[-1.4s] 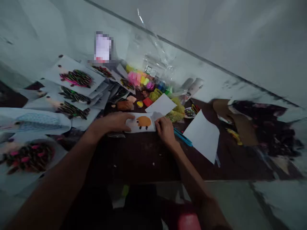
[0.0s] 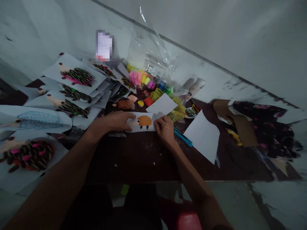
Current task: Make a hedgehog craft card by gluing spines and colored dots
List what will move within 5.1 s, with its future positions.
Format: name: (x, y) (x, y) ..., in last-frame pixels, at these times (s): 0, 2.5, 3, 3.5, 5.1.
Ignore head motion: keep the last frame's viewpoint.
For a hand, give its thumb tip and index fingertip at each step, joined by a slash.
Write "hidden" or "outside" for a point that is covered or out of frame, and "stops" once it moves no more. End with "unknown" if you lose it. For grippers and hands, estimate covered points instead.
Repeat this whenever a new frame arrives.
right hand: (155, 122)/(153, 123) (153, 123)/(152, 124) (151, 125)/(152, 126) (157, 127)/(152, 123) (154, 131)/(146, 126)

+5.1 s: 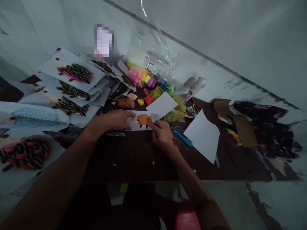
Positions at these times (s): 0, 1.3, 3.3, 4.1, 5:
right hand: (154, 130)/(146, 125) (153, 131)/(146, 129) (154, 132)/(147, 124) (153, 131)/(146, 125) (149, 130)/(140, 125)

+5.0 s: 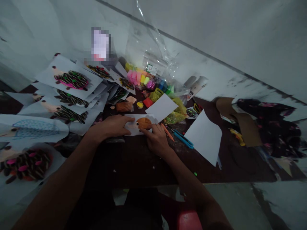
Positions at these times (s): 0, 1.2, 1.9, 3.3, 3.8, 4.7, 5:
brown clay lump: (124, 107) (129, 106) (132, 106) (127, 106) (124, 108) (136, 108) (136, 109)
left hand: (129, 132)/(134, 120) (137, 109)/(133, 112) (141, 102)/(142, 101) (129, 101)/(129, 101) (130, 109)/(127, 108) (141, 108)/(139, 106) (142, 110)/(139, 109)
right hand: (149, 134)/(139, 129) (152, 132)/(148, 131) (163, 120)/(158, 121) (157, 97)/(154, 99) (152, 100)/(150, 97) (143, 111)/(143, 115) (143, 108)/(143, 117)

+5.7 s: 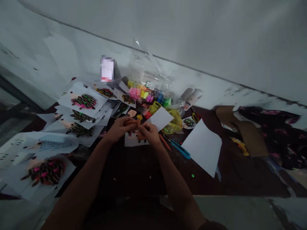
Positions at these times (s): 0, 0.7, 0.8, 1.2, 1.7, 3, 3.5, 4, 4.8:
brown clay lump: (133, 124) (133, 127) (133, 127) (132, 126) (131, 124) (127, 119) stops
small brown clay dot: hidden hidden hidden (138, 128) (139, 127) (146, 120) (140, 125) (137, 125) (145, 124)
left hand: (140, 125)/(137, 125) (138, 126)/(134, 129) (139, 126)/(133, 130) (138, 126)/(134, 127) (138, 124)/(138, 124) (134, 120)/(130, 119) (131, 113)/(132, 111) (139, 124)/(137, 130) (130, 120)/(130, 124)
right hand: (137, 124)/(140, 130) (137, 125)/(138, 131) (136, 125)/(139, 131) (134, 128)/(138, 130) (136, 127)/(135, 126) (145, 124)/(142, 122) (138, 125)/(138, 124) (137, 125)/(135, 124) (145, 125)/(142, 124)

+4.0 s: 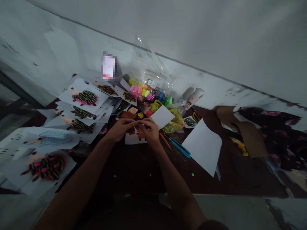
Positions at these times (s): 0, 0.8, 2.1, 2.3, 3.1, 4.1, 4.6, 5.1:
small brown clay dot: (139, 123) (146, 122) (130, 134) stops
left hand: (141, 122)/(138, 128) (131, 118)/(132, 121) (128, 125)/(132, 125) (128, 125)/(131, 125) (128, 125)/(131, 125) (128, 125)/(131, 125) (129, 125)/(131, 125) (133, 119)/(133, 122)
right hand: (138, 123)/(136, 122) (146, 123)/(144, 122) (130, 133)/(129, 134) (129, 134)/(128, 135) (135, 137)/(129, 135) (136, 137)/(129, 135) (138, 136)/(130, 132) (145, 126)/(143, 126)

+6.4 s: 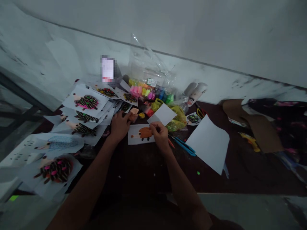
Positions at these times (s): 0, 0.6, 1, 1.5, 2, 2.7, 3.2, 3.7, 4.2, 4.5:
left hand: (129, 120)/(131, 112) (131, 119)/(130, 112) (137, 123)/(137, 115) (137, 120)/(138, 118) (139, 123)/(138, 122) (140, 121)/(137, 125) (140, 123)/(138, 125) (141, 122)/(137, 126) (140, 121)/(137, 126) (139, 123)/(139, 122)
right hand: (150, 125)/(150, 127) (140, 119)/(139, 119) (139, 120)/(139, 122) (140, 121)/(141, 124) (139, 123)/(139, 126) (140, 124)/(140, 126) (138, 126)/(139, 127) (139, 126)/(140, 125) (138, 126)/(138, 126) (139, 123)/(137, 123)

